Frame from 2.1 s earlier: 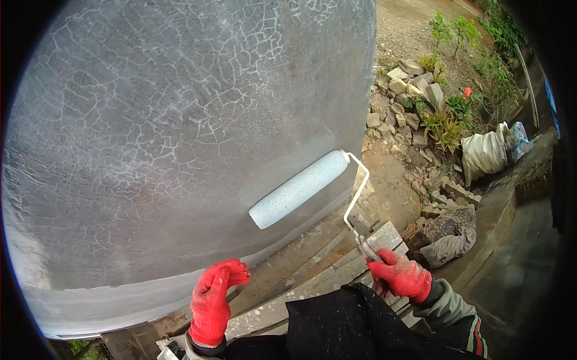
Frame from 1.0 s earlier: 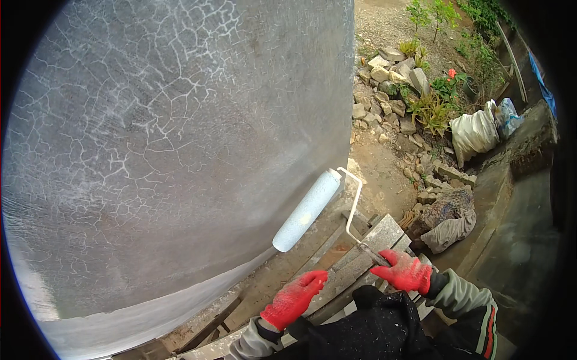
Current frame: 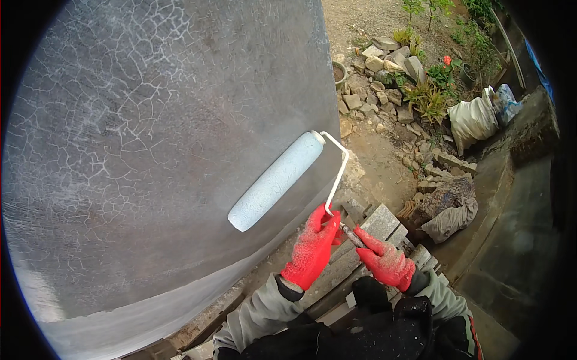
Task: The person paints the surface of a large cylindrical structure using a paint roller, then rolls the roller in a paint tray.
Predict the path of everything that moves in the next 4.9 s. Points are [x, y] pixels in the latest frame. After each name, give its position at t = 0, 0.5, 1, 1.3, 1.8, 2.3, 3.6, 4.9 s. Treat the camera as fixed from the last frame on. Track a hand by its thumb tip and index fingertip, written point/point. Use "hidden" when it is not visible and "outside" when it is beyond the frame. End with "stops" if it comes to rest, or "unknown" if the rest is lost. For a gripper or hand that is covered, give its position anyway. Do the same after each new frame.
paint roller with light blue sleeve: [276, 181] [308, 196] [297, 193] [310, 198] [303, 194] [315, 200] [310, 199] [341, 200]
left hand: [336, 218]/[332, 209] [316, 247]/[315, 239] [285, 260]/[289, 252] [261, 283]/[264, 272] [247, 279]/[252, 269] [252, 285]/[258, 276] [247, 278]/[252, 269] [252, 269]/[260, 266]
right hand: [360, 253]/[357, 233] [334, 228]/[332, 219] [335, 227]/[338, 228] [323, 225]/[320, 218] [338, 233]/[332, 223] [316, 224]/[317, 219] [312, 224]/[312, 220] [337, 218]/[338, 219]

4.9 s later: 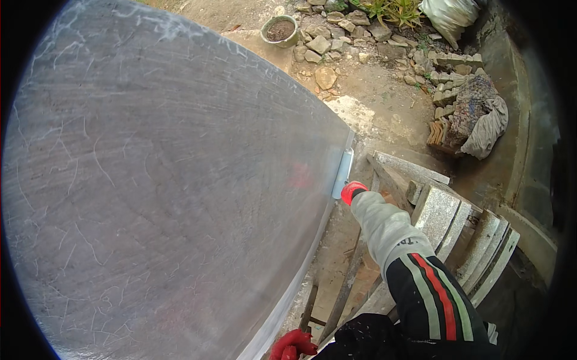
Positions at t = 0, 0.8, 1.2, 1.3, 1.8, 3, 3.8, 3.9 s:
paint roller with light blue sleeve: [343, 174] [309, 205] [199, 340] hidden hidden hidden hidden hidden
left hand: [289, 347]/[296, 331] [292, 332]/[305, 316] outside unknown
right hand: [348, 195]/[350, 194] [339, 228]/[338, 224] outside unknown

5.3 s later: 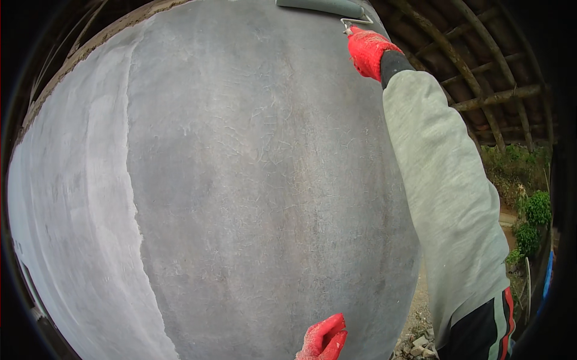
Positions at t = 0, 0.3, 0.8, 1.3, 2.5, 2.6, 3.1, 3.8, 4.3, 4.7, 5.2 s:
paint roller with light blue sleeve: [321, 5] [326, 37] outside [334, 13] [359, 251] [365, 246] [366, 247] [373, 250] [391, 284] [383, 301] [352, 255]
left hand: [348, 340]/[343, 322] [333, 340]/[328, 322] [326, 329]/[322, 310] [309, 336]/[311, 322] [397, 318]/[399, 321] [396, 311]/[399, 316] [377, 316]/[376, 307] [398, 308]/[398, 315] [400, 304]/[401, 313] [396, 306]/[397, 316] [395, 307]/[395, 318]
right hand: [361, 33]/[366, 44] [379, 103]/[377, 96] [340, 17]/[342, 24] [355, 50]/[357, 41] [382, 350]/[389, 327] [389, 344]/[392, 322] [378, 315]/[383, 314] [463, 222]/[452, 226] outside outside outside

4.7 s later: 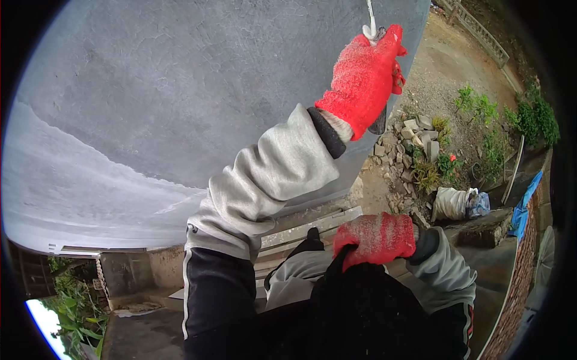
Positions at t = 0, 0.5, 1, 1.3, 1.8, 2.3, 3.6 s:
paint roller with light blue sleeve: [371, 20] outside outside outside outside outside outside
right hand: [349, 272]/[340, 256] [406, 194]/[411, 173] [400, 202]/[395, 180] [394, 202]/[390, 181] [398, 218]/[389, 193] [402, 225]/[391, 200] [387, 235]/[374, 214]

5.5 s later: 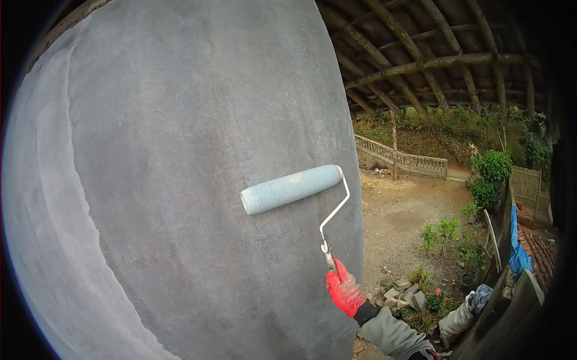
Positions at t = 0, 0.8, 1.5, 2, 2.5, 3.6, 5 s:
paint roller with light blue sleeve: [291, 188] [292, 170] [296, 207] [314, 335] [315, 332] outside outside
right hand: [329, 275]/[330, 259] [329, 260]/[331, 252] [335, 289]/[336, 283] outside outside/[342, 359] outside outside

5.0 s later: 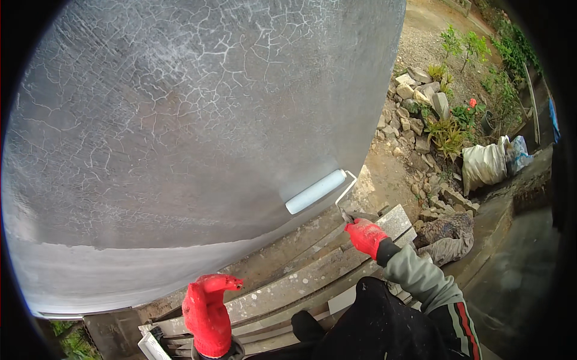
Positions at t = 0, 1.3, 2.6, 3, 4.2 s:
paint roller with light blue sleeve: [316, 191] hidden [311, 180] outside hidden
left hand: [190, 289]/[222, 283] [166, 317]/[189, 321] [322, 277]/[318, 275] [409, 238]/[395, 245] unknown

